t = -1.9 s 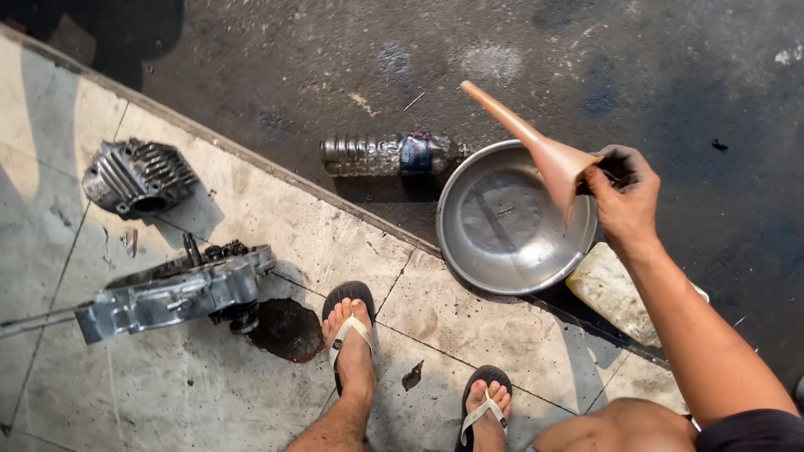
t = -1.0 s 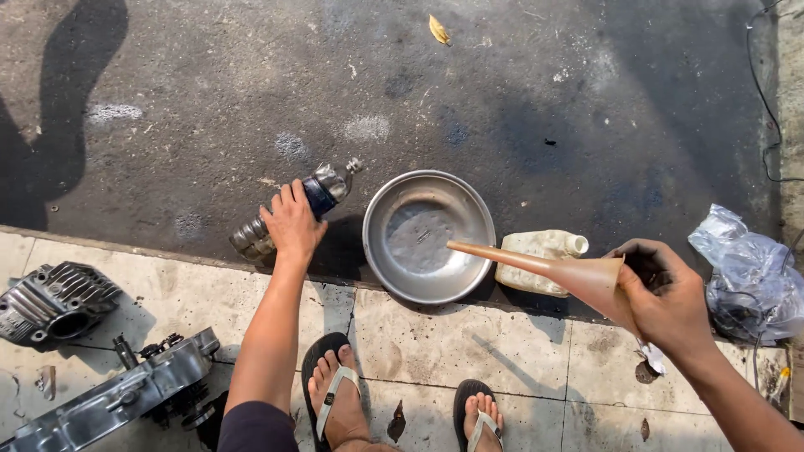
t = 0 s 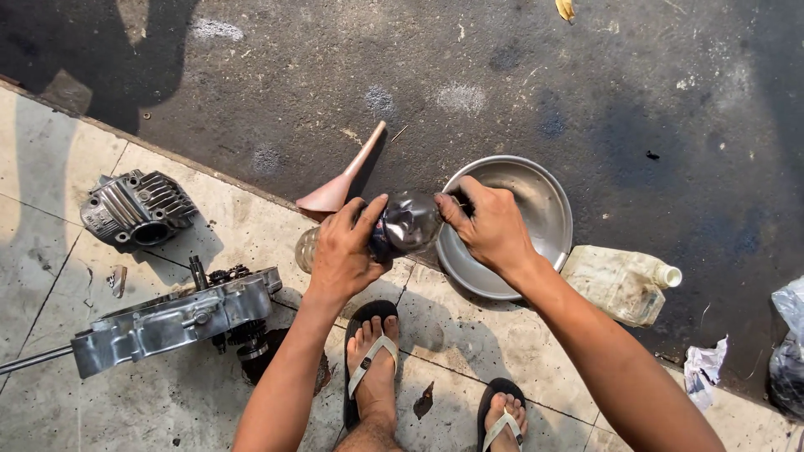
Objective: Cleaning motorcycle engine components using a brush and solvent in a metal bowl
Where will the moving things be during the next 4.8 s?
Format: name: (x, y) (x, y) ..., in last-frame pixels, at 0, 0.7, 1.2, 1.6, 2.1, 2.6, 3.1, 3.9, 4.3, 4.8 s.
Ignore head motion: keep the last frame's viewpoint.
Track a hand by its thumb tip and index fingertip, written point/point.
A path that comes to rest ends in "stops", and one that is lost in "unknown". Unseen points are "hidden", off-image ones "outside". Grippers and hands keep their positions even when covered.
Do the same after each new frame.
orange plastic funnel: (339, 186) (339, 186) (288, 90) outside (372, 176) (679, 29) outside outside outside (799, 314)
clear plastic bottle with dark label: (381, 234) (338, 246) (334, 180) (370, 156) (446, 165) (550, 179) (673, 225) (555, 257) (551, 252) (552, 251)
small off-white bottle cap: (450, 205) hidden hidden (420, 194) stops
dirty white plastic jerry can: (616, 285) (616, 285) (616, 285) (616, 285) (616, 285) (616, 285) (783, 303) outside outside outside
left hand: (381, 257)/(380, 196) (368, 276)/(330, 210) (366, 212)/(310, 151) (388, 177)/(364, 121) (386, 194)/(386, 168) (555, 125)/(548, 109) (705, 211)/(691, 196) (649, 269)/(647, 248) (638, 271)/(641, 251) (633, 270)/(637, 253)
right hand: (436, 201)/(446, 201) (394, 191)/(392, 168) (352, 124)/(354, 115) (408, 84)/(408, 77) (491, 202)/(504, 166) (642, 308)/(650, 309) outside outside (799, 330)/outside (797, 329)/(798, 304)

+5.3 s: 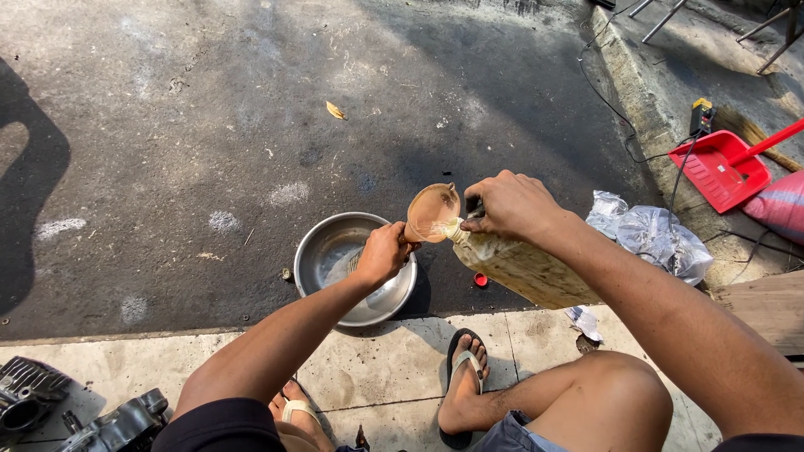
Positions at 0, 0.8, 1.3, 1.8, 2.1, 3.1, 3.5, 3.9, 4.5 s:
orange plastic funnel: (431, 213) (428, 208) (427, 207) (424, 204) (422, 201) stops
dirty white plastic jerry can: (528, 266) (521, 258) (520, 254) (522, 247) (525, 237) (533, 224) (536, 216) (540, 206) (547, 192)
left hand: (411, 247)/(409, 237) (411, 244)/(408, 234) (410, 241)/(407, 233) (410, 242)/(407, 232) (408, 241)/(405, 234) (405, 236)/(405, 226) stops
right hand: (472, 223)/(469, 210) (462, 216)/(463, 202) (460, 214)/(462, 198) (456, 211)/(458, 195) (452, 209)/(454, 193) (449, 205)/(454, 188) (449, 204)/(453, 186) (450, 203)/(455, 183) (449, 201)/(450, 177)

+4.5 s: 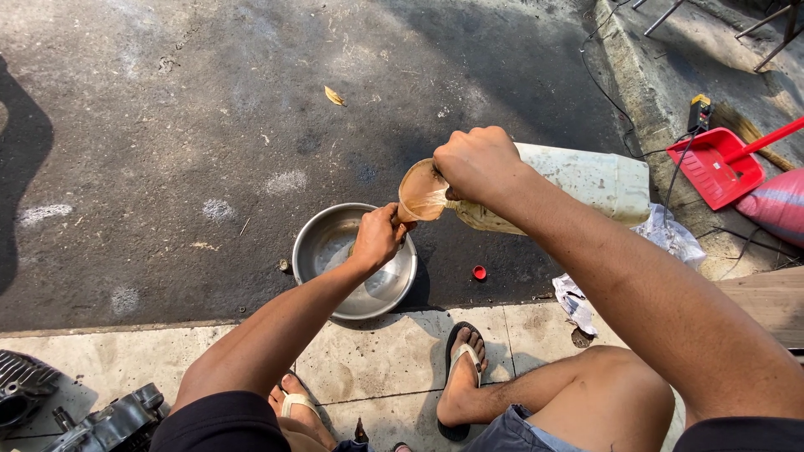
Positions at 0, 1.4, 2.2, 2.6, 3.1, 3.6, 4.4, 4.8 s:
orange plastic funnel: (422, 191) hidden (408, 152) (415, 89) (400, 112) (381, 126) (392, 88) (429, 124)
clear plastic bottle with dark label: hidden hidden (383, 226) (398, 169) (390, 161) (377, 174) (370, 169) (370, 169)
dirty white plastic jerry can: (555, 188) (515, 115) (489, 218) (482, 195) (489, 201) stops
red screw cap: (479, 272) (479, 272) (479, 272) (479, 272) (479, 272) (480, 270) (491, 199) (513, 177)
left hand: (407, 230)/(406, 215) (403, 220)/(397, 220) (403, 190)/(397, 184) (429, 126)/(415, 124) (408, 131)/(400, 131) (391, 143)/(383, 144) (416, 108)/(405, 110) (463, 143)/(452, 149)
right hand: (456, 195)/(458, 171) (410, 176)/(419, 188) (502, 202)/(511, 194) (498, 200)/(506, 194) (503, 217)/(519, 206) (480, 267)/(493, 257) (481, 204)/(492, 190) (502, 181)/(515, 182)

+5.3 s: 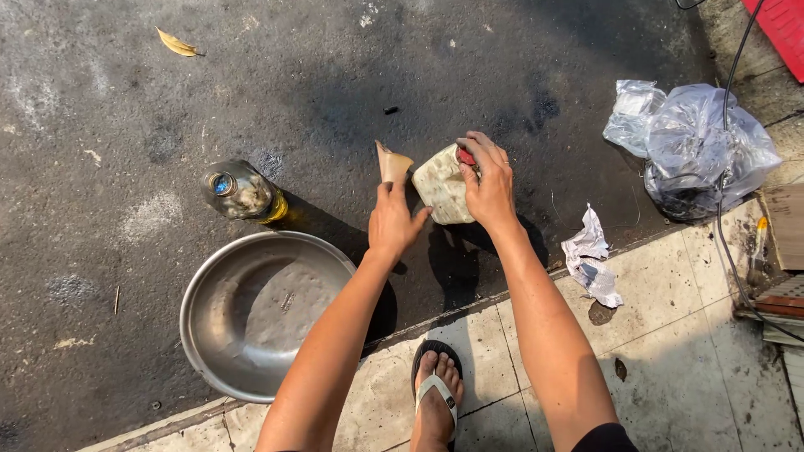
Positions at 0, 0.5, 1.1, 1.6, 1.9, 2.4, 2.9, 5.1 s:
orange plastic funnel: (393, 169) (388, 186) stops
clear plastic bottle with dark label: (245, 193) (245, 193) (245, 193) (245, 193) (245, 193) (245, 193) (245, 193) (284, 182)
dirty white plastic jerry can: (446, 185) (456, 193) (447, 197) (446, 203) stops
red screw cap: (466, 156) (454, 161) (461, 164) (462, 171) stops
left hand: (427, 209)/(399, 183) (458, 207)/(432, 154) (462, 212)/(434, 161) (411, 265)/(404, 231) (166, 322)/(161, 311) (155, 343)/(139, 321) (146, 285)/(133, 269) (283, 194)/(249, 150)
right hand: (461, 166)/(459, 145) (457, 173)/(459, 153) (453, 174)/(473, 166) (453, 183)/(471, 166) (429, 202)/(451, 154) (311, 297)/(300, 271) (270, 332)/(259, 313) (291, 140)/(279, 126)

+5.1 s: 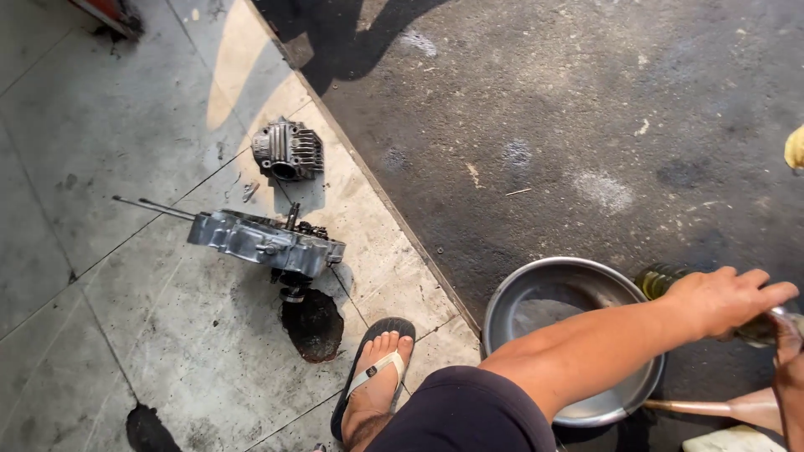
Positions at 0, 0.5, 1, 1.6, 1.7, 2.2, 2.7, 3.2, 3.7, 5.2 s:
clear plastic bottle with dark label: (703, 305) (714, 310) (680, 287) (680, 287) (680, 287) (680, 287) (680, 287) (680, 287) (701, 295) (612, 434)
small off-white bottle cap: hidden (794, 327) (791, 322) (791, 322) (791, 322) (791, 322) (791, 322) (791, 322) (799, 307) (637, 361)
round metal bowl: (574, 342) (574, 342) (526, 300) (500, 225) (515, 259) (551, 317) stops
black paintbrush: hidden hidden hidden hidden outside outside outside (586, 370) (553, 290) (560, 314)
left hand: (717, 327)/(778, 294) (692, 337)/(781, 287) (482, 258)/(488, 246) (438, 219)/(442, 210) (457, 243)/(464, 232) outside unknown
right hand: (778, 312)/(789, 295) (759, 358)/outside outside outside outside outside unknown

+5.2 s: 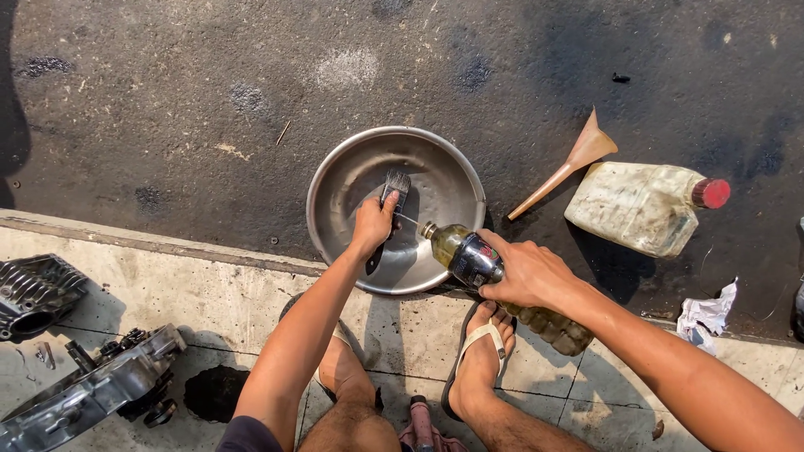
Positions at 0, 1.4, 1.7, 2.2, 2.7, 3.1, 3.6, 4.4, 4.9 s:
clear plastic bottle with dark label: (492, 274) (524, 274) (508, 253) (501, 250) (505, 242) (507, 234) (504, 236) (504, 243) (503, 247)
small off-white bottle cap: (428, 231) (490, 287) (471, 256) (464, 245) (474, 238) (474, 229) (475, 236) (475, 249) (475, 255)
black paintbrush: (388, 216) (399, 199) (384, 245) (388, 245) (388, 225) (389, 234) (385, 242) (379, 250) (384, 250)
left hand: (398, 195)/(395, 216) (416, 180)/(407, 176) (412, 179)/(412, 182) (407, 160)/(403, 188) (414, 201)/(401, 186) (403, 165)/(409, 189) (406, 172)/(411, 183) (406, 175)/(400, 204) (397, 168)/(399, 196)
right hand: (485, 296)/(481, 236) (522, 302)/(522, 228) (512, 281)/(503, 214) (508, 281)/(499, 210) (519, 273)/(505, 204) (520, 269)/(508, 200) (518, 270)/(503, 199) (522, 276)/(502, 204) (521, 281)/(500, 209)

